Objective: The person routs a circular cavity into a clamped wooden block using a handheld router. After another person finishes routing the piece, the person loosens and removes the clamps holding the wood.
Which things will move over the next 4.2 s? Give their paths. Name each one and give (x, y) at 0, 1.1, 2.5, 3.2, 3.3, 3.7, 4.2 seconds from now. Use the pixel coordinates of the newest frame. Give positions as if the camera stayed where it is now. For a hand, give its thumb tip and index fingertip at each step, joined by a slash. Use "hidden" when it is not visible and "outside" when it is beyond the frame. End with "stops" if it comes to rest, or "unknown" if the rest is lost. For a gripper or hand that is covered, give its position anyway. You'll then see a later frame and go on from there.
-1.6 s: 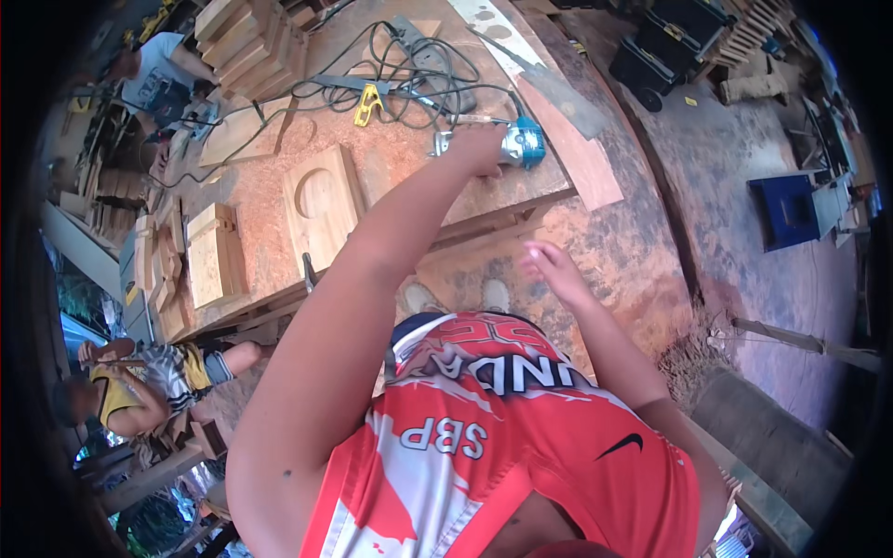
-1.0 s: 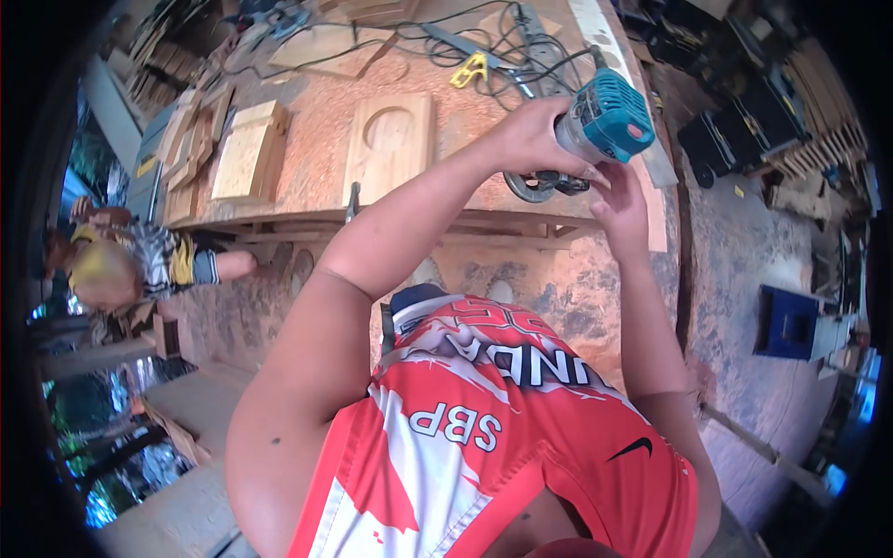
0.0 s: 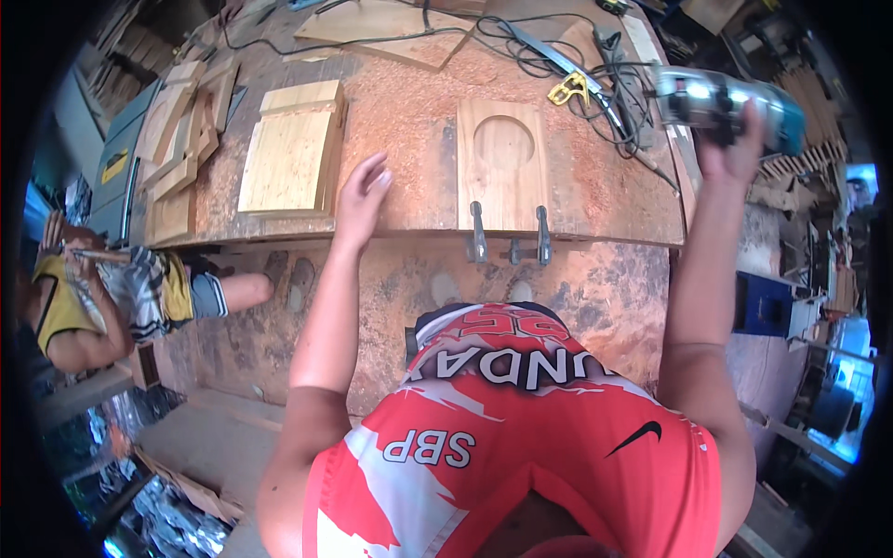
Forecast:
teal handheld trim router: (728, 112) (551, 111) (558, 116) (574, 108) (580, 111) (618, 142) (631, 135)
left hand: (389, 173)/(384, 152) (398, 238)/(393, 220) (434, 223)/(432, 201) (596, 109)/(593, 55) (622, 114)/(617, 63) (666, 150)/(656, 95) (668, 139)/(665, 81)
right hand: (747, 98)/(741, 89) (531, 112)/(546, 92) (538, 125)/(551, 99) (561, 113)/(565, 86) (572, 112)/(575, 83) (634, 141)/(620, 101) (640, 138)/(632, 99)

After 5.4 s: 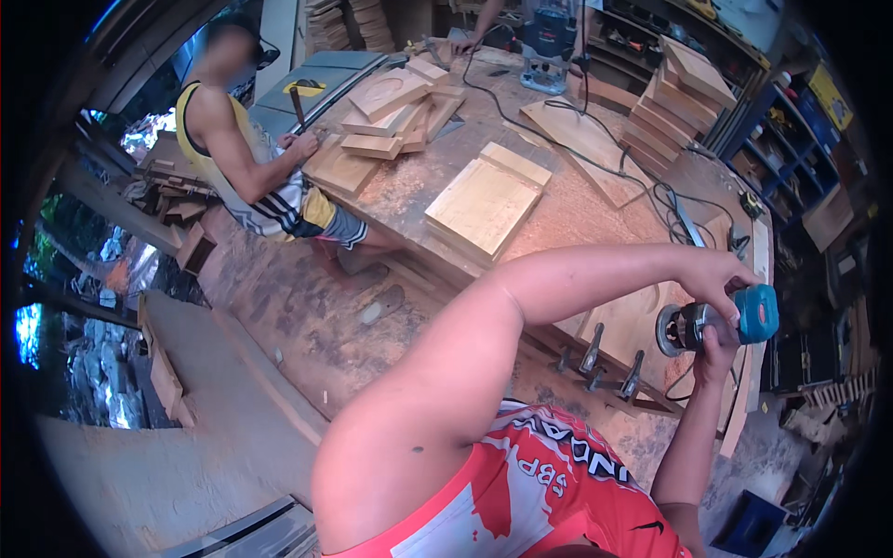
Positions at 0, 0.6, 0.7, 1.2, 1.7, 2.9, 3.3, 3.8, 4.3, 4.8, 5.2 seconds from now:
teal handheld trim router: (719, 319) (719, 314) (720, 312) (726, 303) (727, 302) (683, 283) (683, 283) (680, 289) (680, 289) (684, 285) (686, 278)
left hand: (728, 322)/(761, 294) (728, 314)/(768, 283) (730, 312)/(766, 281) (733, 307)/(764, 276) (731, 302)/(762, 274) (558, 294)/(557, 273) stops
right hand: (706, 325)/(720, 298) (702, 318)/(717, 291) (701, 315)/(718, 288) (705, 303)/(724, 279) (707, 301)/(724, 279) (667, 278)/(683, 266) (666, 280)/(674, 272) (667, 283)/(677, 273) (665, 285)/(672, 278) (668, 283)/(679, 273) (670, 275)/(685, 263)

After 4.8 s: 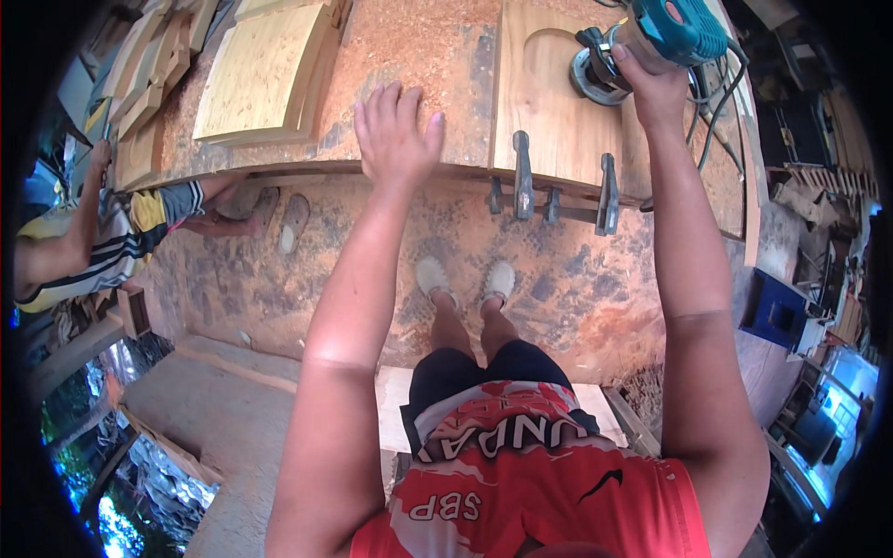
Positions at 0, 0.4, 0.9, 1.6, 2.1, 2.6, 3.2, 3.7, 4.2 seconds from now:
teal handheld trim router: (643, 46) (643, 35) (630, 19) (615, 5) (700, 33) (748, 69) (677, 31) (641, 31) (637, 34)
left hand: (437, 112)/(417, 86) (437, 114)/(417, 88) (465, 115)/(436, 83) (525, 127)/(490, 75) (524, 127)/(490, 79) (510, 110)/(490, 69) (501, 105)/(482, 68) (510, 111)/(487, 74) (510, 111)/(488, 74)
right hand: (614, 45)/(625, 30) (614, 33)/(631, 14) (602, 19)/(614, 6) (586, 6)/outside (678, 24)/(689, 9) (740, 64)/(745, 52) (654, 27)/(667, 13) (610, 30)/(627, 10) (608, 32)/(621, 16)

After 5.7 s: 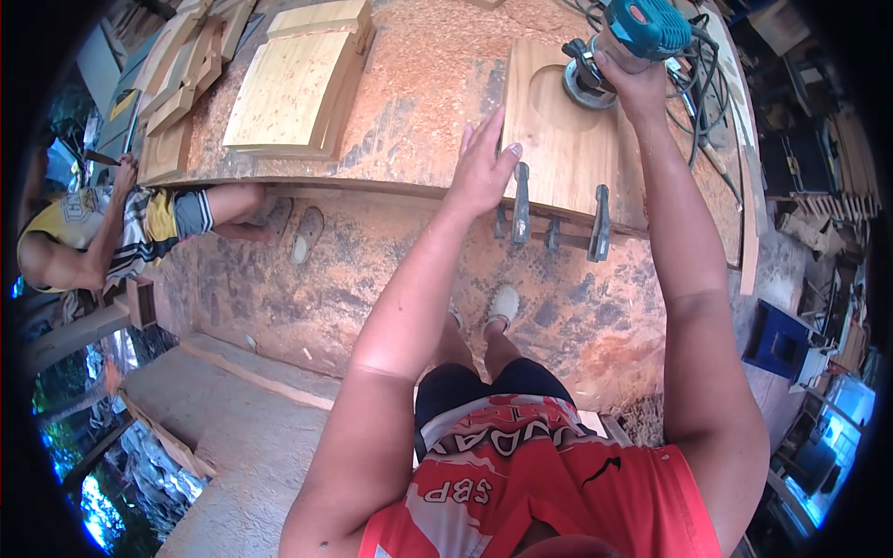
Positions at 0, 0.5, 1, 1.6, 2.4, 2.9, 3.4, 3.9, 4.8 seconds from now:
teal handheld trim router: (624, 49) (620, 45) (617, 41) (611, 37) (602, 29) (599, 38) (594, 31) (586, 30) (582, 31)

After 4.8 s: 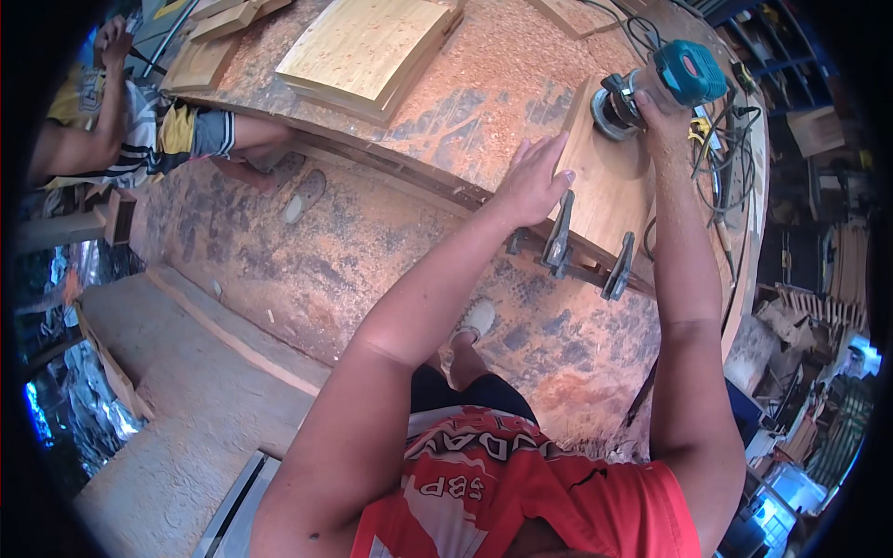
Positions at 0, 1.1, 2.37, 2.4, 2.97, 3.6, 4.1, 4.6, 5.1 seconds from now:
teal handheld trim router: (656, 91) (647, 93) (643, 108) (643, 109) (644, 115) (649, 124) (653, 132) (661, 141) (668, 148)
left hand: (570, 172)/(561, 130) (582, 169)/(561, 129) (592, 181)/(554, 118) (592, 181)/(554, 118) (594, 182)/(559, 117) (595, 192)/(574, 127) (595, 199)/(575, 129) (595, 193)/(573, 126) (590, 189)/(564, 128)
right hand: (637, 88)/(652, 71) (622, 94)/(640, 75) (616, 113)/(634, 89) (616, 114)/(634, 89) (621, 120)/(637, 95) (625, 128)/(640, 104) (631, 137)/(647, 109) (635, 148)/(657, 116) (642, 153)/(662, 125)

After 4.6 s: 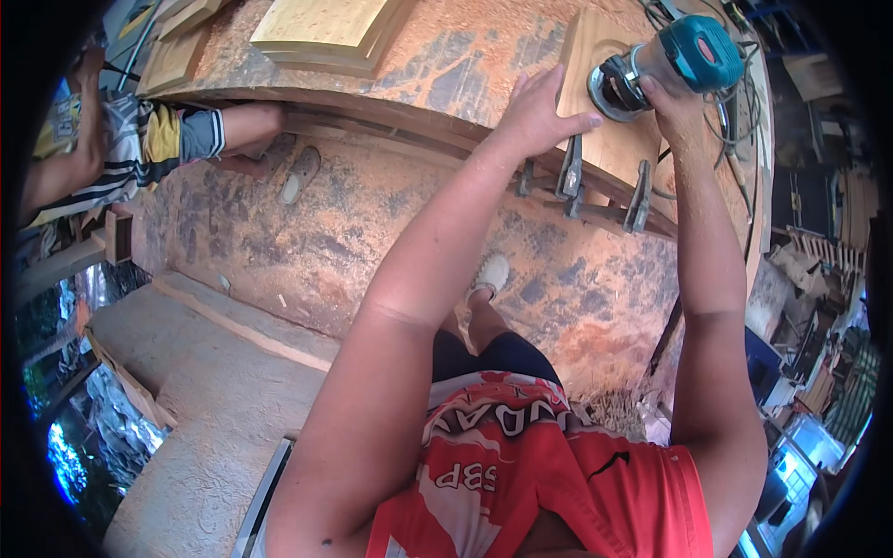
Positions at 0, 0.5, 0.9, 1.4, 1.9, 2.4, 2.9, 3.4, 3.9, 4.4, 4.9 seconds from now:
teal handheld trim router: (663, 68) (670, 76) (676, 80) (679, 83) (683, 85) (687, 84) (689, 82) stops
left hand: (602, 124)/(569, 59) (596, 120)/(560, 62) (590, 117)/(560, 59) stops
right hand: (637, 76)/(655, 45) (645, 81)/(661, 54) (651, 84)/(669, 59) (656, 86)/(670, 61) (664, 86)/(672, 61) (668, 87)/(679, 64) (672, 86)/(680, 65) (670, 88)/(682, 67) (667, 89)/(676, 68) (667, 90)/(687, 66) (673, 90)/(684, 70)

